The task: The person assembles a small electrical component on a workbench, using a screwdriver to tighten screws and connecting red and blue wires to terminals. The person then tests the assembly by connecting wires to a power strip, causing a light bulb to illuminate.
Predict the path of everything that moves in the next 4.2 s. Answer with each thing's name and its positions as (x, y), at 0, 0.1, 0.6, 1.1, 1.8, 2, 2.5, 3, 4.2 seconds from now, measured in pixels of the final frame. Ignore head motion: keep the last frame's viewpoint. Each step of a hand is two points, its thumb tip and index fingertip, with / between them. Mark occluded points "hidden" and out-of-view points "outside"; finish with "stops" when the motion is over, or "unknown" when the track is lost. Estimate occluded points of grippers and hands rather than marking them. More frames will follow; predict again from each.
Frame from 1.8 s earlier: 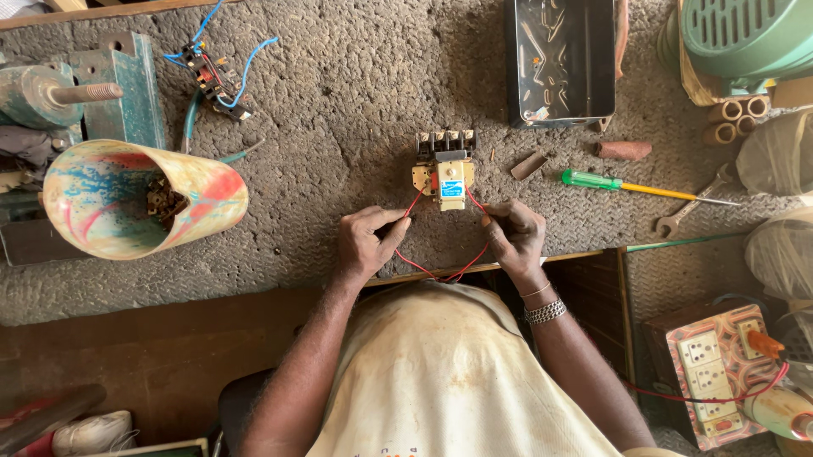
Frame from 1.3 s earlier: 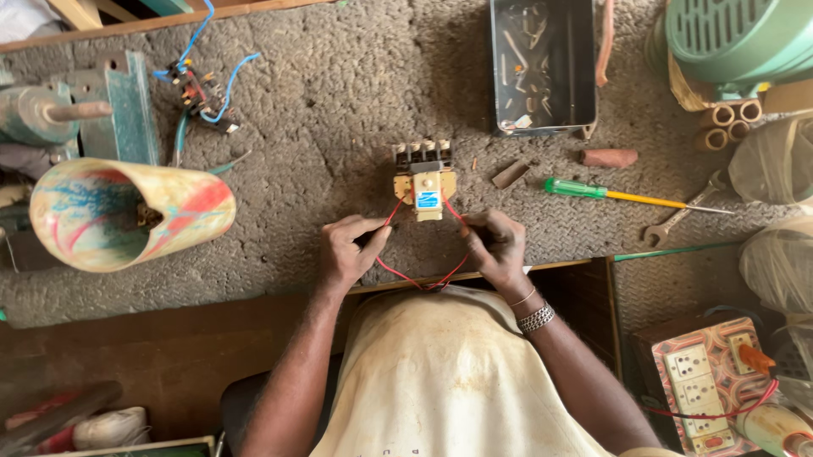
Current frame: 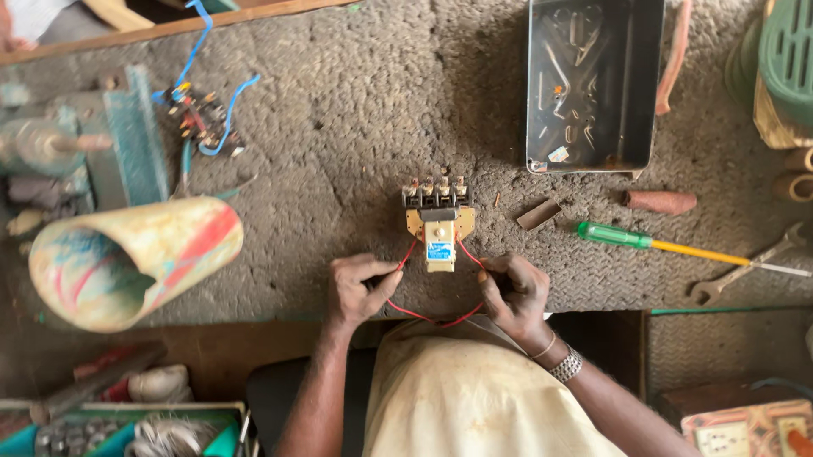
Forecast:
red test lead with orange plug: (455, 321) (452, 321) (443, 321) (444, 321) (444, 322) (444, 323) (444, 323) (448, 327) (541, 348)
left hand: (397, 270)/(396, 263) (397, 272)/(395, 265) (399, 281)/(395, 273) (399, 279)/(397, 270) (396, 279)/(394, 271) (397, 279)/(395, 271) (397, 279)/(395, 271) (394, 275)/(391, 271) (536, 348)/(538, 350)
right hand: (487, 270)/(490, 268) (484, 271)/(488, 270) (482, 275)/(485, 272) (480, 276)/(481, 274) (487, 283)/(489, 281) (482, 281)/(485, 278) (481, 280)/(483, 277) (493, 278)/(496, 276) (541, 383)/(546, 371)

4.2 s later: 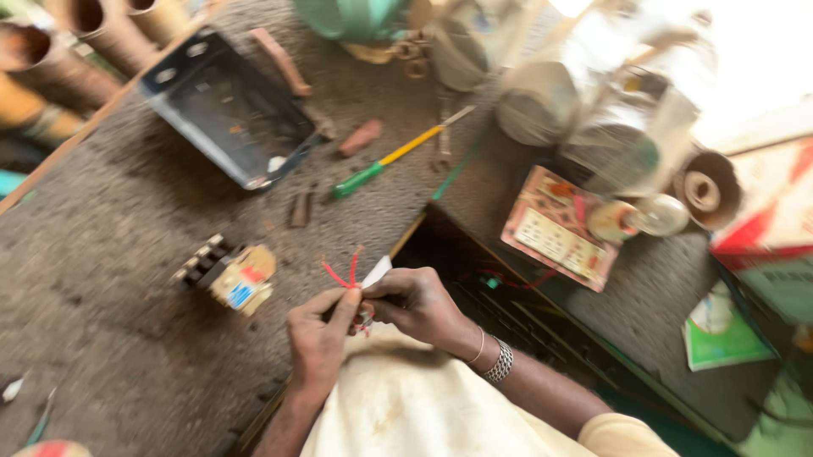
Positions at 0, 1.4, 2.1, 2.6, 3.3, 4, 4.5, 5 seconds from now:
red test lead with orange plug: (354, 289) (396, 281) (368, 248) (423, 189) (369, 165) (352, 143) stops
contactor with blue label: (230, 274) (230, 274) (230, 274) (230, 274) (230, 274) (221, 308) (197, 316) (187, 320)
left hand: (355, 293)/(364, 295) (380, 286)/(383, 295) (327, 263)/(336, 270) (300, 251)/(300, 217) (165, 355)/(158, 340) (201, 323)/(176, 303) (16, 396)/outside (42, 382)/outside
right hand: (368, 308)/(364, 298) (565, 174)/(581, 170) (428, 117)/(434, 94) (397, 194)/(389, 195) (297, 104)/(263, 59) (214, 284)/(187, 276) (208, 282)/(186, 273) (206, 284)/(186, 273)

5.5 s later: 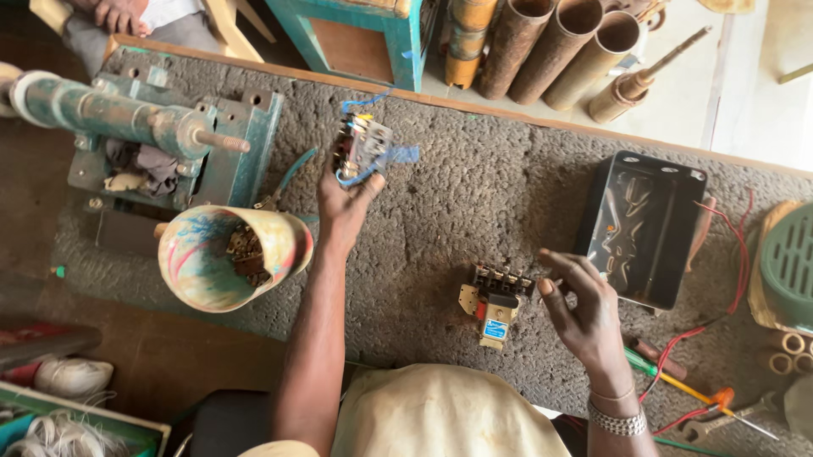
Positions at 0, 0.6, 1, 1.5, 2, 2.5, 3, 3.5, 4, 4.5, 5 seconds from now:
contactor with blue label: (495, 305) (495, 305) (495, 305) (495, 305) (495, 305) (495, 305) (495, 305) (495, 305) (495, 305) (519, 313) (509, 305)
black relay block with blue wires: (362, 147) (490, 209) (496, 222) (485, 221) (528, 250) (520, 251) (520, 250) (521, 251) stops
left hand: (381, 178)/(355, 136) (483, 237)/(488, 192) (490, 226)/(496, 203) (480, 246)/(481, 206) (511, 269)/(526, 239) (494, 257)/(509, 233) (493, 258)/(507, 235) (495, 259)/(508, 235) (496, 259)/(502, 235) (497, 259)/(501, 237) (485, 306)/(502, 236)
right hand: (538, 280)/(541, 250) (443, 312)/(450, 307) (464, 298)/(471, 286) (539, 272)/(541, 251) (554, 259)/(553, 236) (547, 264)/(544, 242) stops

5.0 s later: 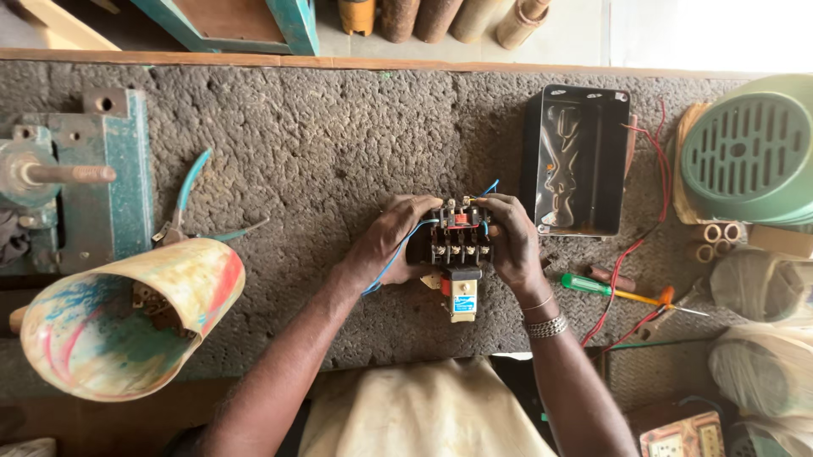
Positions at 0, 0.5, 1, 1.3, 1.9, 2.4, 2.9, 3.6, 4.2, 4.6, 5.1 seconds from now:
green-handled screwdriver with yellow shaft: (622, 293) (622, 293) (639, 294) (625, 296) (610, 293) (601, 288) (561, 270) (549, 259) (562, 268) (560, 268) (552, 268)
left hand: (436, 274)/(437, 201) (437, 261)/(438, 203) (449, 261)/(449, 202) (445, 263)/(445, 204) (437, 268)/(442, 201) (438, 265)/(444, 201) (438, 263)/(443, 200) (437, 270)/(437, 187) stops
right hand: (485, 220)/(480, 197) (486, 227)/(481, 202) (600, 311)/(594, 271) (617, 306)/(624, 280) (636, 313)/(706, 300) (610, 296)/(685, 294) (563, 292)/(629, 268) (540, 288)/(609, 254) (568, 284)/(647, 279) (576, 283)/(635, 271) (563, 308)/(617, 277)

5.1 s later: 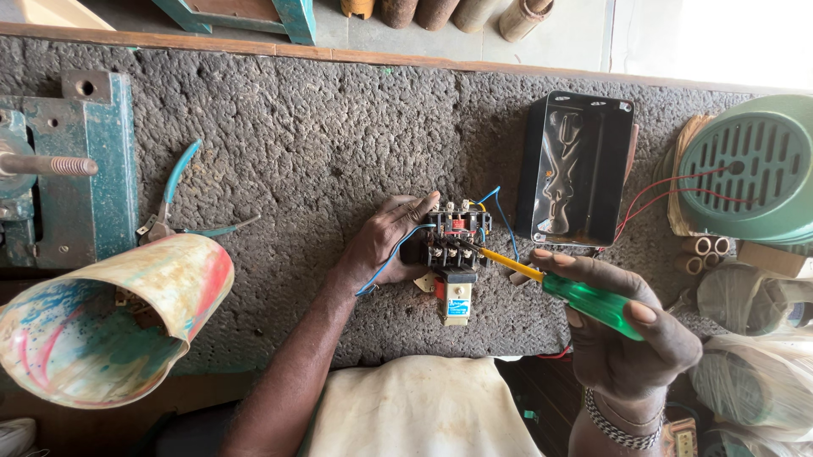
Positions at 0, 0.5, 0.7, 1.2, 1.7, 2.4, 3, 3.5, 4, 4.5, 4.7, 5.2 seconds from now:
green-handled screwdriver with yellow shaft: (554, 283) (534, 283) (535, 275) (586, 270) (512, 308) (503, 299) stops
left hand: (429, 276)/(434, 189) (429, 270)/(435, 191) (428, 274)/(435, 190) (429, 270)/(435, 192) (427, 270)/(434, 190) (427, 268)/(422, 240) (428, 269)/(424, 240) (423, 267)/(425, 242) stops
right hand: (567, 328)/(629, 303) (542, 313)/(591, 298) (557, 308)/(600, 298) (605, 238)/(615, 200) (490, 242)/(487, 202) (496, 235)/(487, 208) (497, 233)/(489, 210) stops

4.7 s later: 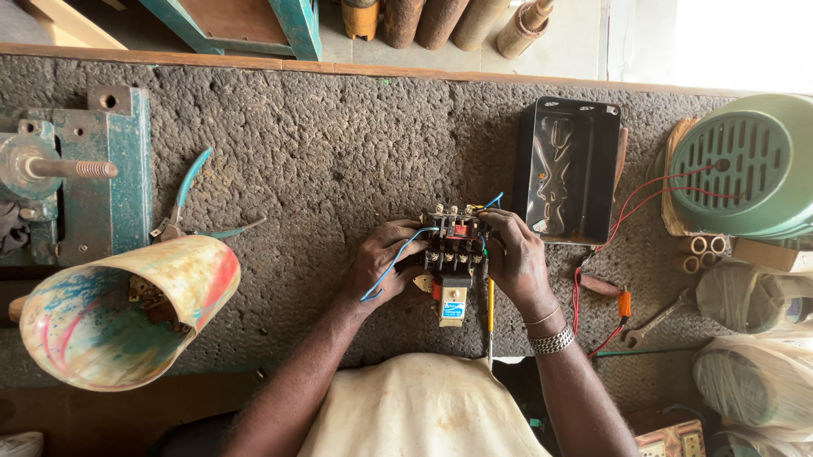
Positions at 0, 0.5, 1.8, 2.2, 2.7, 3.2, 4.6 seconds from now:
green-handled screwdriver with yellow shaft: (490, 296) (490, 296) (490, 296) (490, 296) (488, 283) (628, 300) (519, 276)
left hand: (423, 270)/(425, 245) (424, 269)/(427, 242) (416, 260)/(426, 243) (423, 264)/(424, 244) (417, 268)/(417, 237) (403, 237)/(416, 233) (456, 255)/(469, 244)
right hand: (491, 235)/(485, 215) (489, 235)/(483, 215) (484, 238)/(477, 216) (478, 236)/(474, 210) (482, 303)/(496, 299) (571, 330)/(568, 314) (460, 258)/(478, 253)

